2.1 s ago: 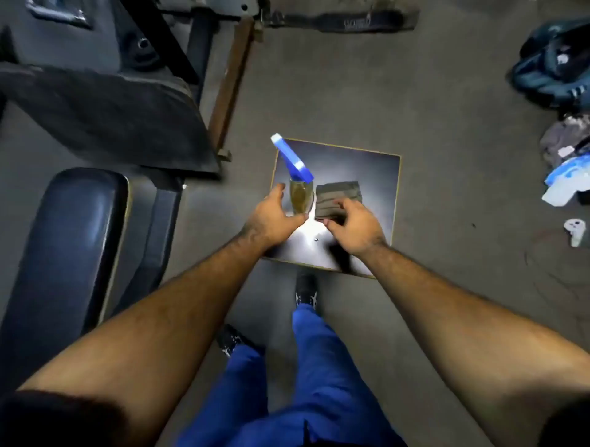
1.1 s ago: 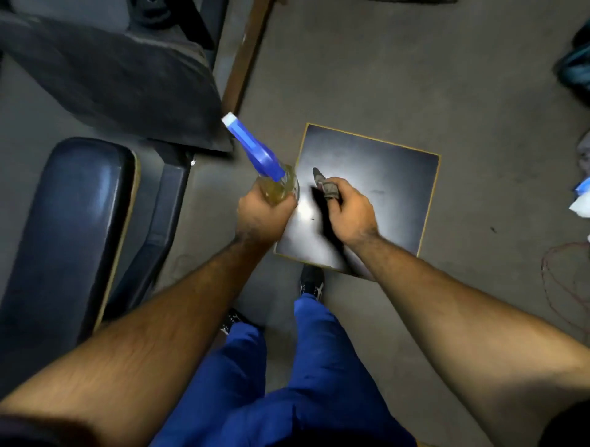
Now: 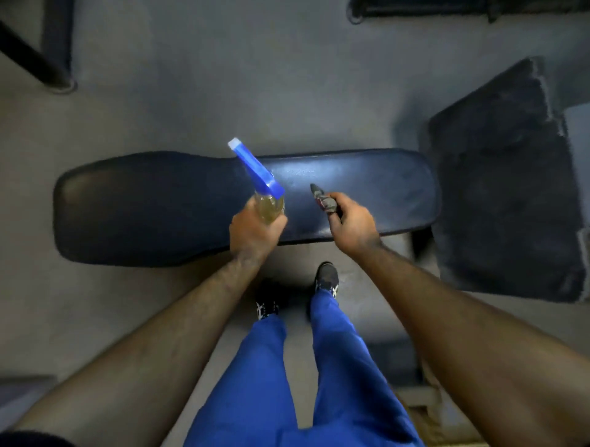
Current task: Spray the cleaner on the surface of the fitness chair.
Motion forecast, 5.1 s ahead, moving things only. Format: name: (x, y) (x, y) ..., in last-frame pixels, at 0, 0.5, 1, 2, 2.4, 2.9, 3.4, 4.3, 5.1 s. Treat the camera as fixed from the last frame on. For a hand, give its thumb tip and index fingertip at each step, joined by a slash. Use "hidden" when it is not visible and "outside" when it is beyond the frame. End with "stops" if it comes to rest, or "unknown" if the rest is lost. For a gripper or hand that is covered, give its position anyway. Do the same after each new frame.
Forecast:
spray bottle of yellow cleaner with blue nozzle: (267, 194) (272, 182) (275, 183) (142, 186) (113, 202) (106, 203) (142, 205) (229, 217) (279, 231)
folded grey-green striped rag: (324, 199) (310, 187) (311, 194) stops
left hand: (284, 215)/(272, 208) (286, 188)/(274, 186) (291, 198)/(276, 186) (110, 201)/(90, 193) (86, 208)/(65, 208) (93, 210)/(67, 209) (135, 201)/(121, 197) (215, 206)/(198, 190) (234, 203)/(216, 188)
right hand: (331, 212)/(326, 199) (312, 208)/(304, 189) (304, 193)/(300, 172) (107, 174)/(118, 171) (68, 193)/(78, 184) (61, 191)/(72, 189) (108, 186)/(118, 185) (197, 188)/(210, 192) (251, 191)/(267, 203)

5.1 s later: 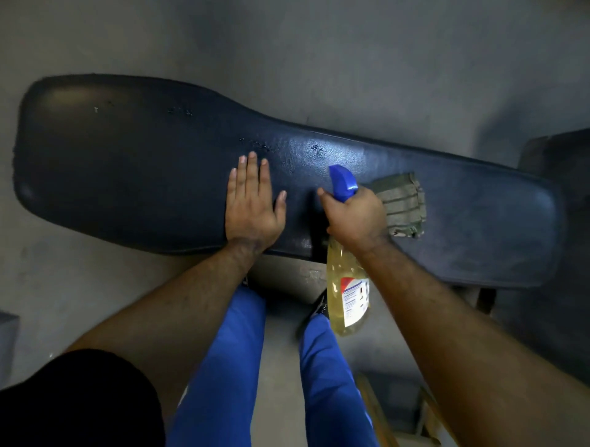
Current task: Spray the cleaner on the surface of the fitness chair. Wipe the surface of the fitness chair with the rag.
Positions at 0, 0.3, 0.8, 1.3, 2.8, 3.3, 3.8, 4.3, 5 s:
spray bottle of yellow cleaner with blue nozzle: (347, 261) (333, 293) (280, 311) (237, 292) (166, 264) (182, 278) (294, 266) (473, 230) (505, 206)
left hand: (280, 192)/(259, 162) (276, 190)/(259, 163) (184, 198)/(161, 172) (109, 186)/(89, 160) (55, 195)/(36, 174) (66, 204)/(39, 179) (226, 232)/(216, 180) (468, 280)/(465, 244) (550, 251)/(526, 214)
right hand: (317, 185)/(334, 209) (309, 227)/(321, 238) (237, 259)/(256, 267) (166, 245)/(190, 248) (63, 219)/(79, 223) (88, 238)/(105, 242) (242, 239)/(237, 232) (522, 234)/(510, 193) (545, 207)/(574, 192)

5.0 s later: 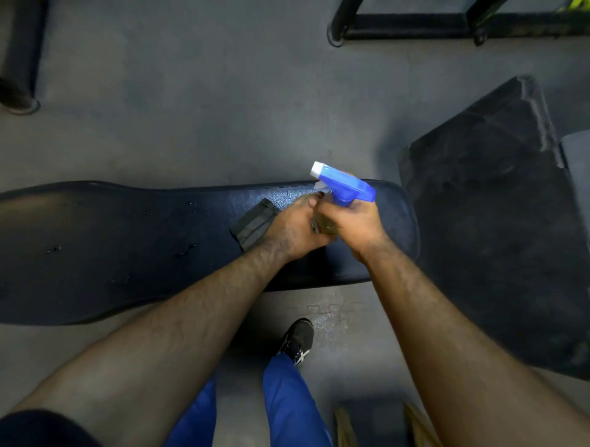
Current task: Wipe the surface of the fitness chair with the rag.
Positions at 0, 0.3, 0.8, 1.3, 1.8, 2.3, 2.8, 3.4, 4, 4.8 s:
spray bottle of yellow cleaner with blue nozzle: (332, 210) (330, 206) (358, 216) stops
folded grey-green striped rag: (257, 225) (257, 225) (261, 227) (249, 211) (221, 196) (208, 222) (207, 228) (216, 234) (195, 202) (157, 237)
left hand: (337, 236)/(329, 213) (315, 245)/(302, 209) (229, 241)/(224, 231) (189, 232)/(189, 216) (131, 236)/(126, 219) (133, 239)/(129, 218) (134, 240)/(128, 219) (128, 238)/(126, 220) (96, 242)/(92, 220) (92, 242)/(90, 221)
right hand: (313, 206)/(319, 191) (314, 226)/(343, 207) (242, 247)/(252, 231) (228, 232)/(235, 211) (192, 208)/(203, 189) (188, 234)/(190, 211) (177, 244)/(187, 221) (181, 252)/(194, 230) (155, 218)/(173, 199) (125, 257)/(126, 233)

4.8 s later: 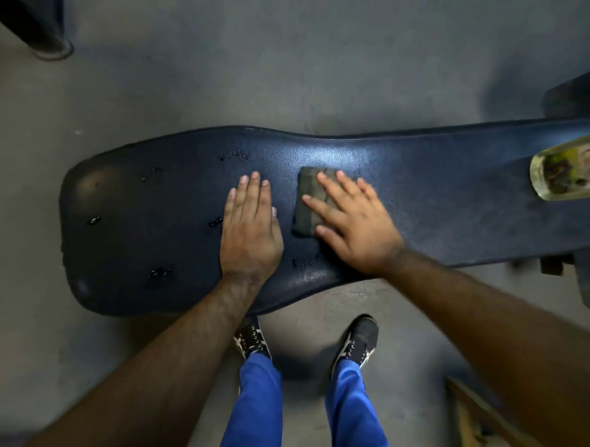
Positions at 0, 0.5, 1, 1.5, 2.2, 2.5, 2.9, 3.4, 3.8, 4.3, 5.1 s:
folded grey-green striped rag: (319, 202) (320, 234) (277, 254) (233, 185) (256, 153) (261, 183) (306, 192) (205, 263) (247, 186) (165, 169) (177, 199)
left hand: (269, 209)/(259, 181) (256, 216)/(255, 185) (194, 212)/(182, 181) (194, 211)/(179, 182) (192, 211)/(179, 183) (192, 212)/(181, 183) (192, 213)/(182, 184) (128, 223)/(124, 190) (134, 224)/(121, 193) (133, 225)/(122, 194) (128, 225)/(121, 194)
right hand: (318, 227)/(308, 195) (307, 258)/(319, 225) (280, 277)/(267, 243) (230, 207)/(232, 171) (254, 172)/(256, 142) (261, 203)/(263, 170) (285, 211)/(308, 184) (200, 295)/(201, 255) (224, 210)/(250, 175) (163, 188)/(163, 160) (170, 228)/(178, 192)

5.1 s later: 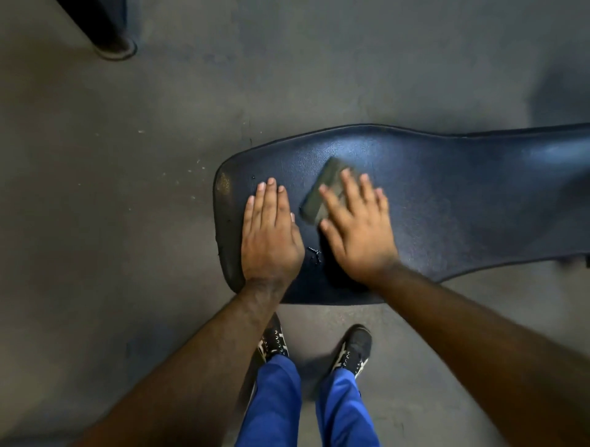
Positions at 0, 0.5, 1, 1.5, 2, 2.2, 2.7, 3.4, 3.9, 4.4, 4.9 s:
folded grey-green striped rag: (330, 192) (370, 226) (302, 242) (303, 157) (283, 143) (259, 176) (230, 197) (232, 221) (271, 254) (256, 234) (265, 217)
left hand: (286, 216)/(275, 187) (267, 226)/(262, 193) (252, 235)/(240, 204) (255, 234)/(239, 204) (251, 232)/(234, 205) (250, 233)/(236, 208) (233, 252)/(219, 232) (209, 283)/(193, 264) (226, 283)/(217, 261) (235, 266)/(225, 245) (297, 225)/(265, 200)
right hand: (325, 219)/(326, 185) (357, 248)/(367, 218) (299, 276)/(293, 239) (293, 184)/(299, 152) (280, 163)/(280, 136) (270, 193)/(255, 165) (244, 222)/(224, 199) (242, 251)/(229, 223) (283, 273)/(260, 249) (264, 261)/(246, 229) (327, 188)/(323, 159)

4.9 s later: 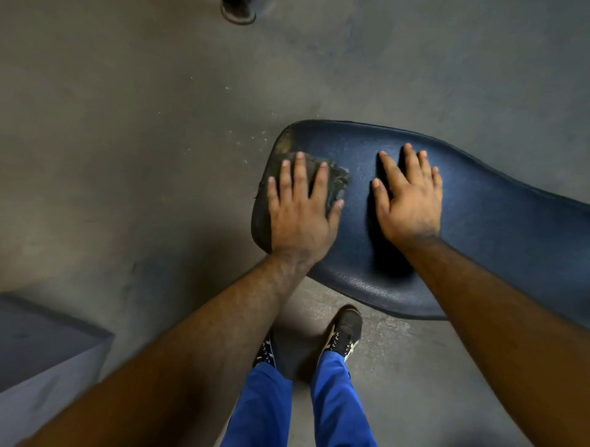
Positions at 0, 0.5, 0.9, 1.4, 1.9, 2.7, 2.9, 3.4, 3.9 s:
folded grey-green striped rag: (312, 182) (309, 132) (348, 136) (329, 185) (331, 231) (399, 213) (400, 170) (408, 150) (442, 175)
left hand: (337, 201)/(318, 167) (332, 144)/(313, 120) (370, 154)/(357, 125) (340, 205)/(333, 173) (355, 249)/(344, 217) (408, 241)/(408, 210) (417, 190)/(406, 159) (424, 169)/(413, 141) (454, 198)/(450, 167)
right hand: (379, 180)/(387, 153) (394, 176)/(412, 153) (398, 176)/(410, 153) (387, 207)/(390, 180) (407, 231)/(410, 208) (446, 202)/(465, 177) (460, 200)/(477, 178) (471, 201)/(488, 179) (487, 208)/(503, 181)

